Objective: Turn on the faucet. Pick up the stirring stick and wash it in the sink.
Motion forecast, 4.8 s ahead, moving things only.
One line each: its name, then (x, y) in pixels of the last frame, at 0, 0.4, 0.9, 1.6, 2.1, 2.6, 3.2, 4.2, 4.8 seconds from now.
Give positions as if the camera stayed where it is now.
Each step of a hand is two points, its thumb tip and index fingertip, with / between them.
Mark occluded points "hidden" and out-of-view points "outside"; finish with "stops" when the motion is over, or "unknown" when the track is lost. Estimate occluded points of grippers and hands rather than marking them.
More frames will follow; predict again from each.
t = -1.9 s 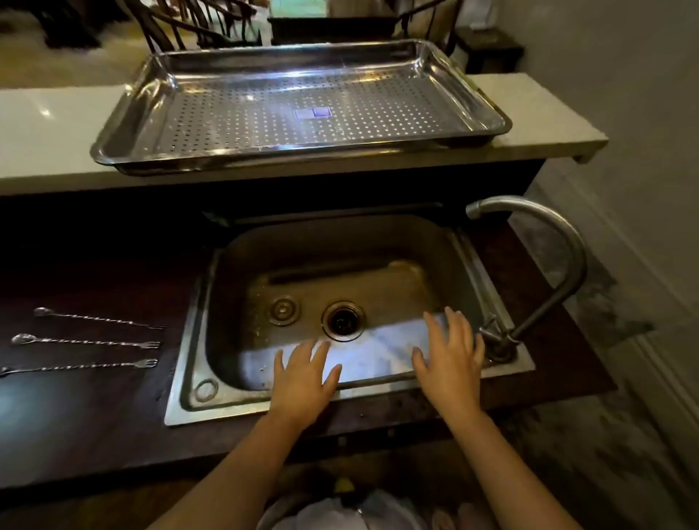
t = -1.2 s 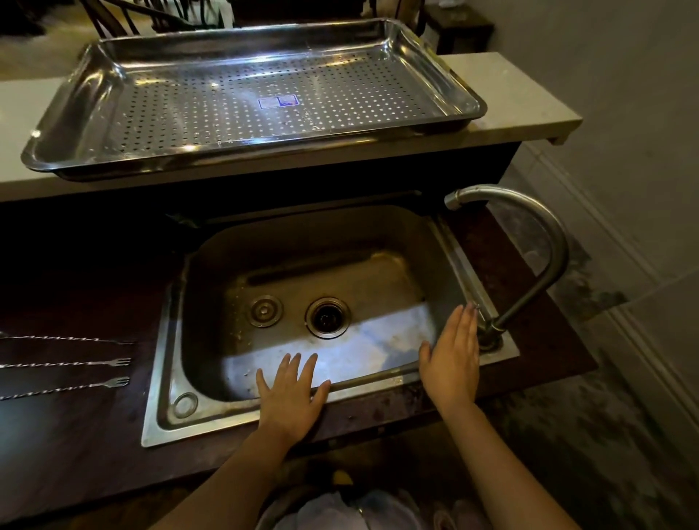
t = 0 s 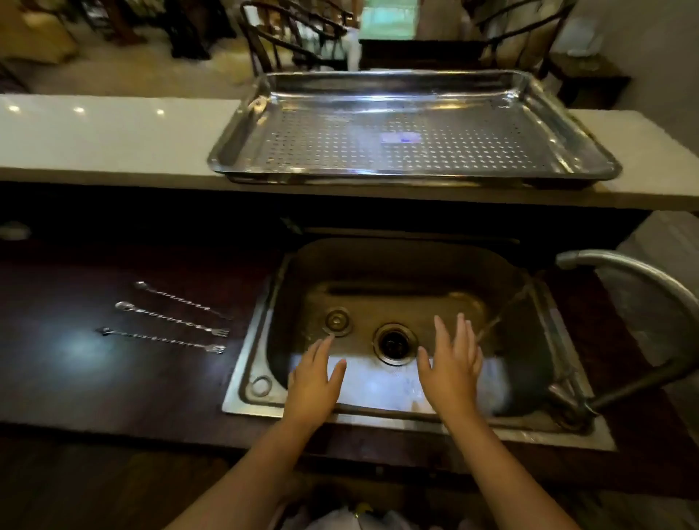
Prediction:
twisted metal stirring stick: (162, 340) (162, 340) (162, 339) (163, 345) (164, 341) (193, 318) (357, 307) (452, 305) (532, 310)
left hand: (342, 358)/(331, 334) (201, 350)/(184, 324) (157, 351)/(165, 326) (160, 347)/(165, 337) (143, 335)/(153, 337) (180, 309)/(182, 304) (327, 294)/(331, 295) (422, 302)/(425, 301) (500, 302)/(507, 303)
right hand: (421, 349)/(438, 317) (271, 331)/(276, 301) (190, 345)/(196, 325) (194, 345)/(193, 349) (190, 349)/(179, 353) (221, 345)/(211, 343) (413, 325)/(410, 324) (515, 303)/(515, 306) (524, 307)/(519, 309)

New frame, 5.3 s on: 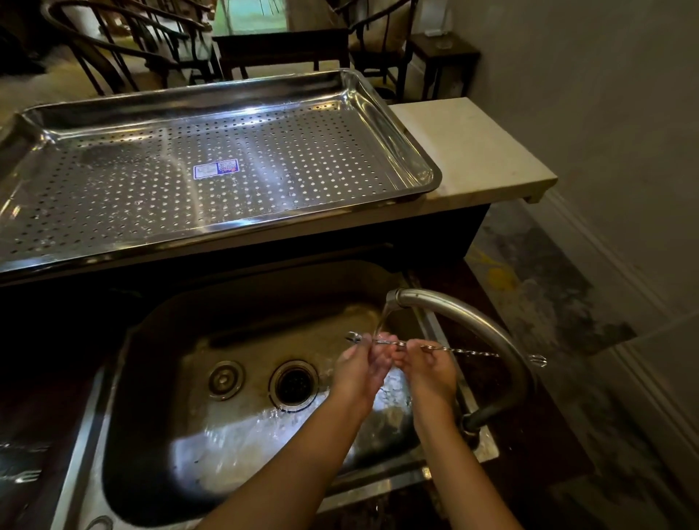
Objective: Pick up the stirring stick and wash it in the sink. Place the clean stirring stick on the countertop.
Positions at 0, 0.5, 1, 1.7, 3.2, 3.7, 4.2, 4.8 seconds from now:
twisted metal stirring stick: (446, 350) (466, 362) (474, 368) (428, 353) (293, 345) (176, 394) outside outside
left hand: (372, 335)/(388, 336) (367, 342)/(380, 345) (378, 334)/(384, 330) (373, 327)/(380, 326) (222, 349)/(231, 348) (95, 400)/(102, 392) outside outside
right hand: (409, 341)/(405, 342) (415, 349)/(409, 353) (432, 345)/(425, 351) (397, 336)/(387, 345) (366, 330)/(362, 344) (252, 390)/(243, 394) (36, 510)/(18, 523) (38, 506)/(38, 510)

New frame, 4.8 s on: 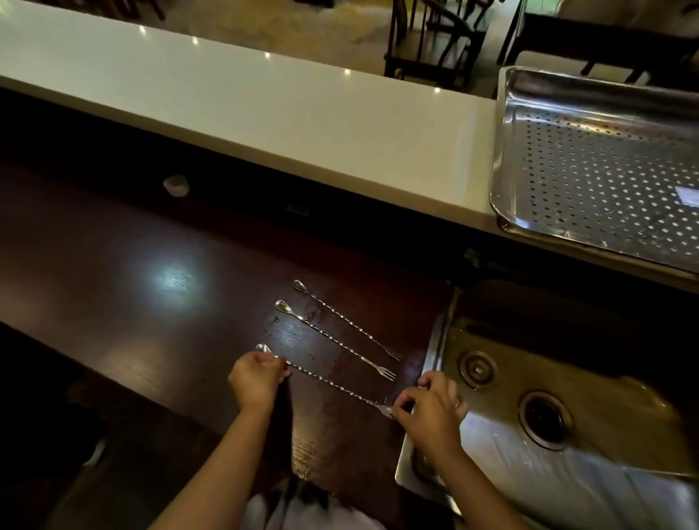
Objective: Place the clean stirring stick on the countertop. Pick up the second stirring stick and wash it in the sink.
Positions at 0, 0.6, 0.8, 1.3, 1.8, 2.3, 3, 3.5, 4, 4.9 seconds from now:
twisted metal stirring stick: (335, 341) (335, 341) (335, 341) (355, 350) (533, 372) outside outside outside outside outside
left hand: (281, 361)/(281, 362) (310, 342)/(318, 346) (324, 345)/(333, 348) (348, 346)/(357, 343) (495, 342)/(505, 345) (681, 413)/(693, 420) outside outside outside outside
right hand: (395, 405)/(394, 408) (363, 358)/(367, 352) (369, 352)/(369, 356) (389, 362)/(387, 365) (593, 408)/(601, 418) outside outside outside outside outside

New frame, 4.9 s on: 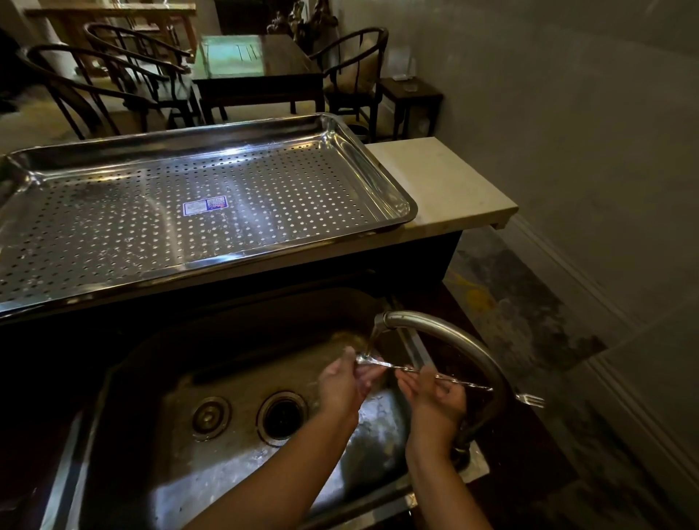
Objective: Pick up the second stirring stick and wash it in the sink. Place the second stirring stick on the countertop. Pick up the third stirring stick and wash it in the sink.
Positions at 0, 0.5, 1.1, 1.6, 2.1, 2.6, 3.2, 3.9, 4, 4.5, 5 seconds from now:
twisted metal stirring stick: (448, 379) (433, 376) (329, 359) (298, 372) (250, 383) (56, 468) outside outside stops
left hand: (356, 350)/(363, 356) (345, 341)/(366, 344) (279, 356)/(297, 356) (246, 375)/(263, 373) (195, 388)/(207, 378) outside outside outside outside outside outside
right hand: (423, 367)/(421, 366) (409, 362)/(406, 364) (361, 350)/(358, 348) (355, 357)/(350, 366) (328, 375)/(319, 375) (154, 446)/(147, 454) (17, 529)/outside outside outside outside (29, 479)/(30, 485)

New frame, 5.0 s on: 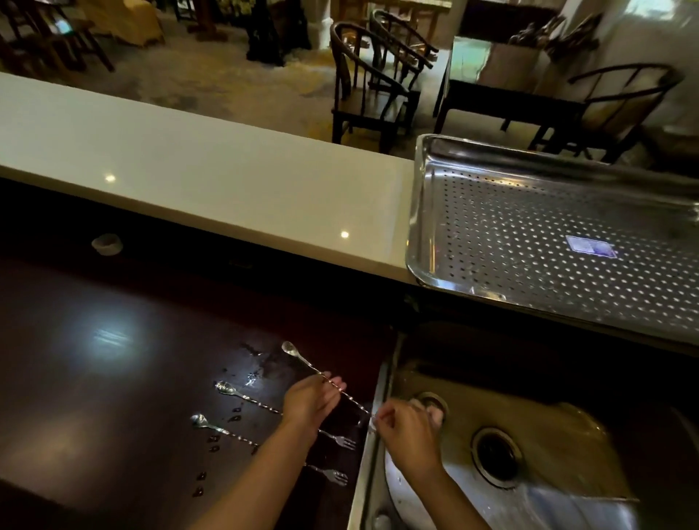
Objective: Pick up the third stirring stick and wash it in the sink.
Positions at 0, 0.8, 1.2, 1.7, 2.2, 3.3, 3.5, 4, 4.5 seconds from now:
twisted metal stirring stick: (339, 388) (575, 448) (630, 459) (688, 479) outside outside outside outside outside
left hand: (326, 379)/(336, 377) (523, 423)/(533, 424) (584, 441)/(589, 441) (633, 455)/(648, 460) (668, 475)/(683, 479) outside outside outside outside
right hand: (378, 409)/(374, 413) (665, 490)/(662, 483) outside outside/(697, 483) outside outside outside outside outside

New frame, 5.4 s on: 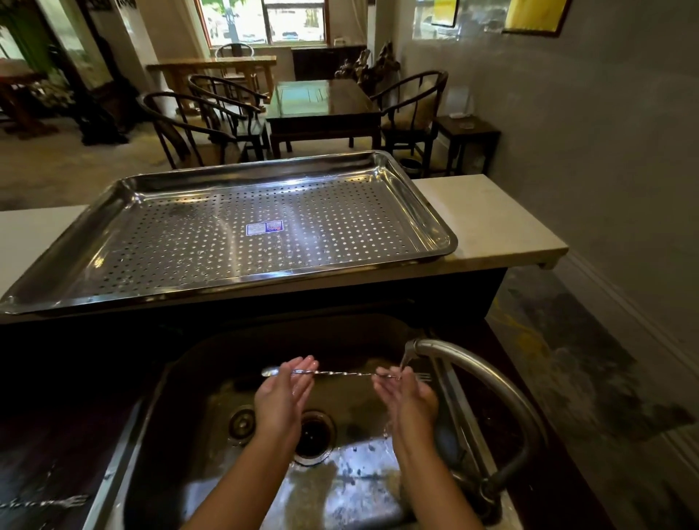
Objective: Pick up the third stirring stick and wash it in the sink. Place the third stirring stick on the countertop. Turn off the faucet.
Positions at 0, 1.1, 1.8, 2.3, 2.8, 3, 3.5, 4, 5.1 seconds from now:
twisted metal stirring stick: (346, 374) (334, 383) (179, 424) (53, 454) (61, 466) (56, 466) (57, 462) stops
left hand: (292, 364)/(308, 361) (278, 380)/(289, 373) (109, 420)/(115, 406) outside outside outside outside/(10, 473) (60, 447)/(91, 443) (284, 501)/(271, 473)
right hand: (402, 368)/(386, 373) (402, 384)/(394, 384) (230, 428)/(221, 432) (107, 453)/(89, 455) (86, 463)/(77, 467) (86, 464)/(75, 467) (94, 457)/(93, 454) (151, 459)/(148, 450) (421, 482)/(443, 429)

